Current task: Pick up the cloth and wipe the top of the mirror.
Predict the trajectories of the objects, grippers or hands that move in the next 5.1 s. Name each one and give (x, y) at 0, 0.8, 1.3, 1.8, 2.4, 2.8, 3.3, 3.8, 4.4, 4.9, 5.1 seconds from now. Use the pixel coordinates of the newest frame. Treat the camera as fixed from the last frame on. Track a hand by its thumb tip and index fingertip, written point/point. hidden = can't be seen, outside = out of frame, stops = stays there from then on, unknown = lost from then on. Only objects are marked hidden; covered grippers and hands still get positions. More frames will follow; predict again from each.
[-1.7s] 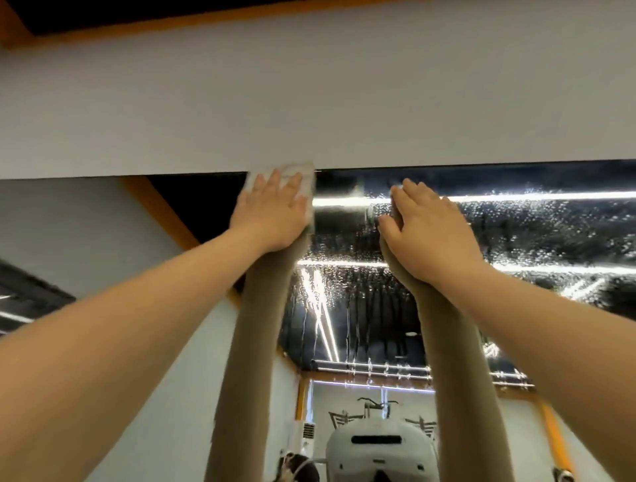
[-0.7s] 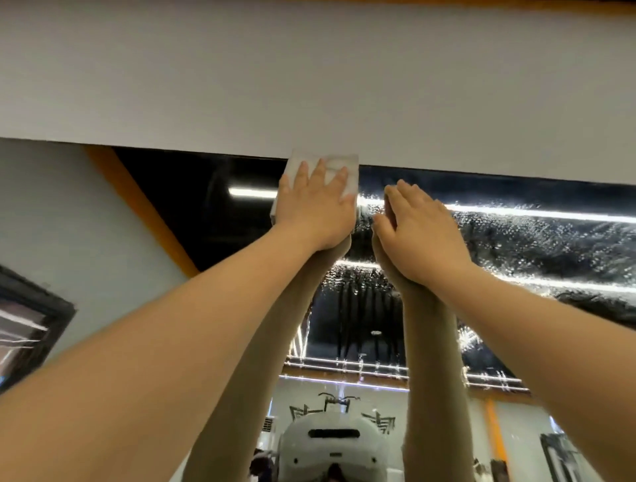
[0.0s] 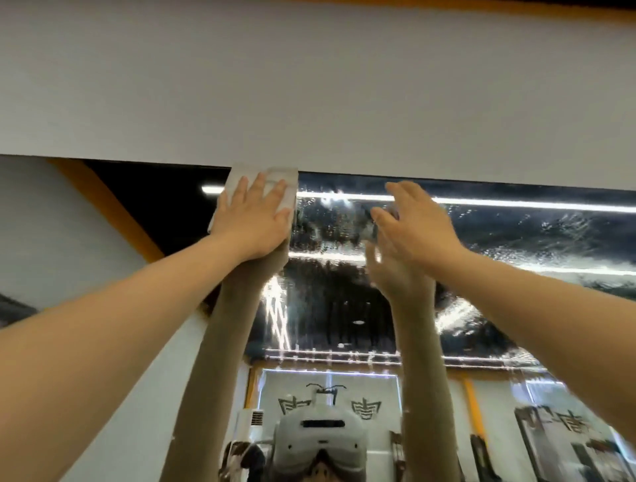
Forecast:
folded white cloth: (257, 202) (288, 199) (295, 192) (356, 193) (378, 205) (334, 194) (408, 197) (344, 195) (387, 204) (416, 213) (418, 215)
left hand: (283, 205)/(281, 174) (314, 202)/(306, 174) (323, 188)/(305, 161) (384, 193)/(371, 164) (414, 208)/(393, 176) (359, 193)/(343, 165) (438, 203)/(423, 172) (366, 198)/(353, 169) (416, 209)/(400, 177) (448, 212)/(426, 180) (446, 213)/(424, 184)
right hand: (372, 205)/(386, 178) (450, 223)/(469, 191) (449, 223)/(467, 192) (450, 223)/(467, 190) (447, 224)/(465, 194) (451, 224)/(466, 193) (454, 222)/(467, 192) (459, 222)/(467, 191) (501, 229)/(491, 215) (616, 244)/(616, 220) (619, 242)/(617, 214)

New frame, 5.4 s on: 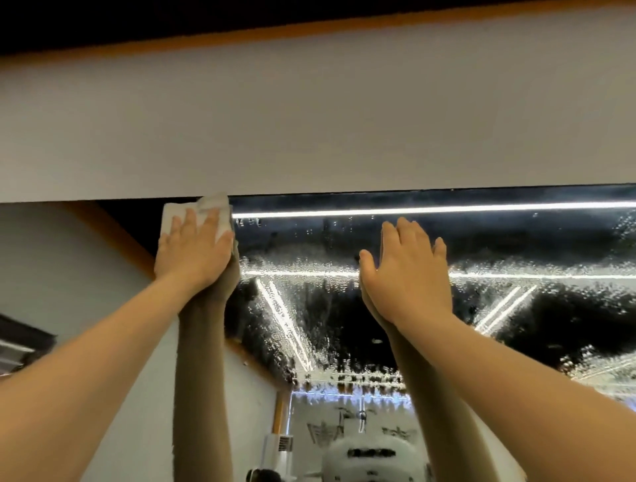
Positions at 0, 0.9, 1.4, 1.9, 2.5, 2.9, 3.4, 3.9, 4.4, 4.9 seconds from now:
folded white cloth: (196, 232) (212, 226) (266, 220) (232, 216) (221, 219) (285, 214) (229, 216) (299, 219) (282, 220) (342, 218)
left hand: (224, 225)/(213, 203) (236, 223)/(228, 199) (291, 220)/(285, 193) (260, 212)/(249, 188) (248, 216)/(238, 192) (318, 213)/(300, 184) (262, 211)/(240, 188) (326, 221)/(312, 188) (317, 219)/(296, 186) (376, 224)/(360, 187)
right hand: (365, 246)/(387, 215) (366, 246)/(387, 217) (368, 247)/(388, 216) (369, 247)/(388, 215) (368, 249)/(387, 217) (368, 248)/(387, 216) (368, 247)/(386, 218) (367, 249)/(383, 220) (367, 249)/(383, 220) (427, 249)/(442, 223)

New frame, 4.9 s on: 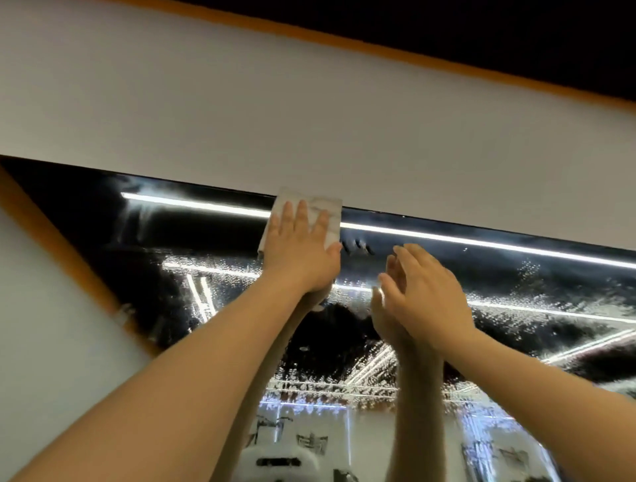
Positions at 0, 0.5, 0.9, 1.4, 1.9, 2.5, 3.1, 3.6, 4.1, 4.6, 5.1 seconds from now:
folded white cloth: (303, 226) (305, 233) (349, 238) (346, 238) (380, 241) (336, 231) (380, 238) (383, 239) (423, 244) (370, 239) (470, 248)
left hand: (336, 237)/(325, 199) (341, 240)/(324, 205) (383, 244)/(366, 208) (367, 245)/(362, 214) (409, 250)/(401, 216) (368, 234)/(352, 201) (408, 242)/(402, 212) (408, 244)/(399, 216) (453, 244)/(437, 215) (393, 243)/(379, 214) (499, 254)/(485, 222)
right hand: (380, 268)/(394, 245) (426, 268)/(443, 240) (431, 269)/(450, 239) (432, 271)/(449, 242) (431, 270)/(448, 240) (431, 272)/(446, 242) (440, 272)/(444, 243) (514, 276)/(506, 247) (545, 289)/(532, 256) stops

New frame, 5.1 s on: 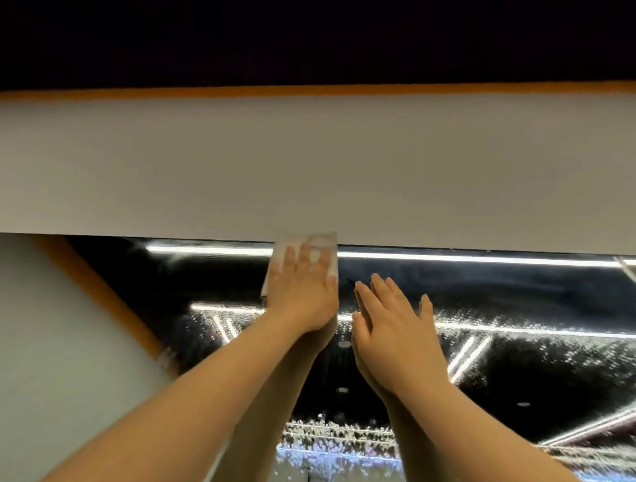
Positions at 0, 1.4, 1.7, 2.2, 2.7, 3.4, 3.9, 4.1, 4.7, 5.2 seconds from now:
folded white cloth: (302, 266) (287, 270) (287, 271) (299, 274) (343, 274) (406, 281) (362, 275) (363, 276) (474, 283) (460, 276)
left hand: (331, 270)/(323, 238) (319, 278)/(312, 243) (314, 272)/(311, 247) (321, 269)/(312, 243) (364, 268)/(351, 241) (440, 279)/(423, 244) (393, 272)/(375, 242) (396, 274)/(376, 243) (516, 280)/(484, 246) (494, 271)/(469, 241)
right hand: (355, 304)/(359, 270) (369, 311)/(363, 281) (463, 307)/(468, 272) (480, 319)/(486, 281) (486, 320)/(490, 282) (483, 322)/(488, 282) (487, 319)/(484, 283) (597, 343)/(558, 304) outside/(615, 303) (635, 343)/(614, 301)

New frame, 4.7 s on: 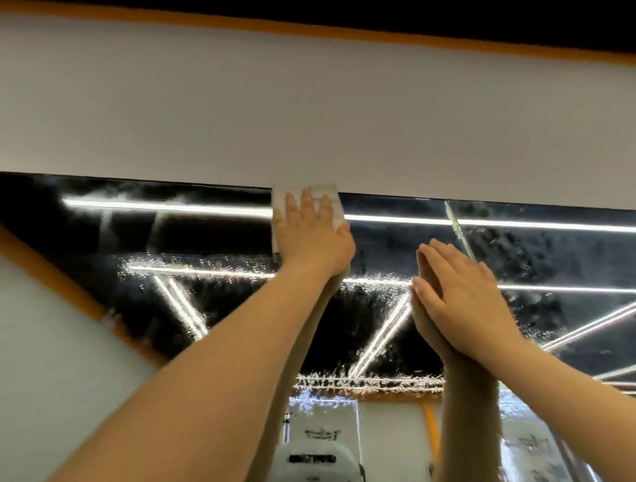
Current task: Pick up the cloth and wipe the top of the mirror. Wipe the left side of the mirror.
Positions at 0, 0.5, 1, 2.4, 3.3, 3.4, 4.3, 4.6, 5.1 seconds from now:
folded white cloth: (308, 223) (298, 215) (339, 219) (416, 229) (441, 283) (443, 283) (450, 280) (342, 279) (392, 288)
left hand: (341, 218)/(324, 187) (325, 210)/(314, 182) (370, 213)/(353, 183) (454, 227)/(436, 195) (486, 299)/(457, 239) (488, 302)/(462, 240) (179, 321)/(180, 277) (174, 322)/(181, 269) (175, 321)/(181, 267)
right hand: (415, 274)/(420, 239) (413, 270)/(419, 237) (413, 273)/(419, 237) (462, 279)/(464, 243) (491, 270)/(468, 258) (483, 266)/(462, 253) (417, 274)/(422, 241) (306, 276)/(319, 239) (359, 279)/(372, 245)

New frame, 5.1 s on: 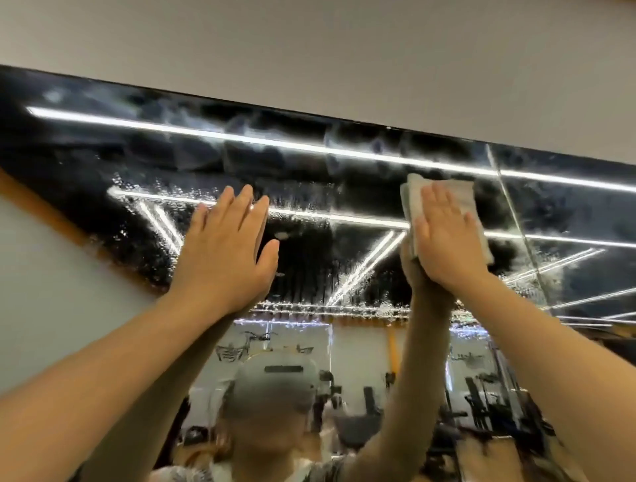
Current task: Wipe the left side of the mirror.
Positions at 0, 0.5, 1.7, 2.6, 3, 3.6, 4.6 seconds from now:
folded white cloth: (445, 222) (482, 230) (483, 229) (373, 227) (360, 232) (272, 223) (273, 228)
left hand: (275, 238)/(261, 191) (275, 234)/(262, 186) (273, 238)/(260, 189) (228, 223)/(228, 186) (87, 281)/(110, 229) (92, 282)/(110, 236) (70, 279)/(101, 220)
right hand: (419, 212)/(427, 183) (452, 223)/(462, 193) (457, 220)/(468, 192) (334, 212)/(352, 181) (323, 220)/(340, 190) (230, 213)/(253, 177) (234, 212)/(263, 178)

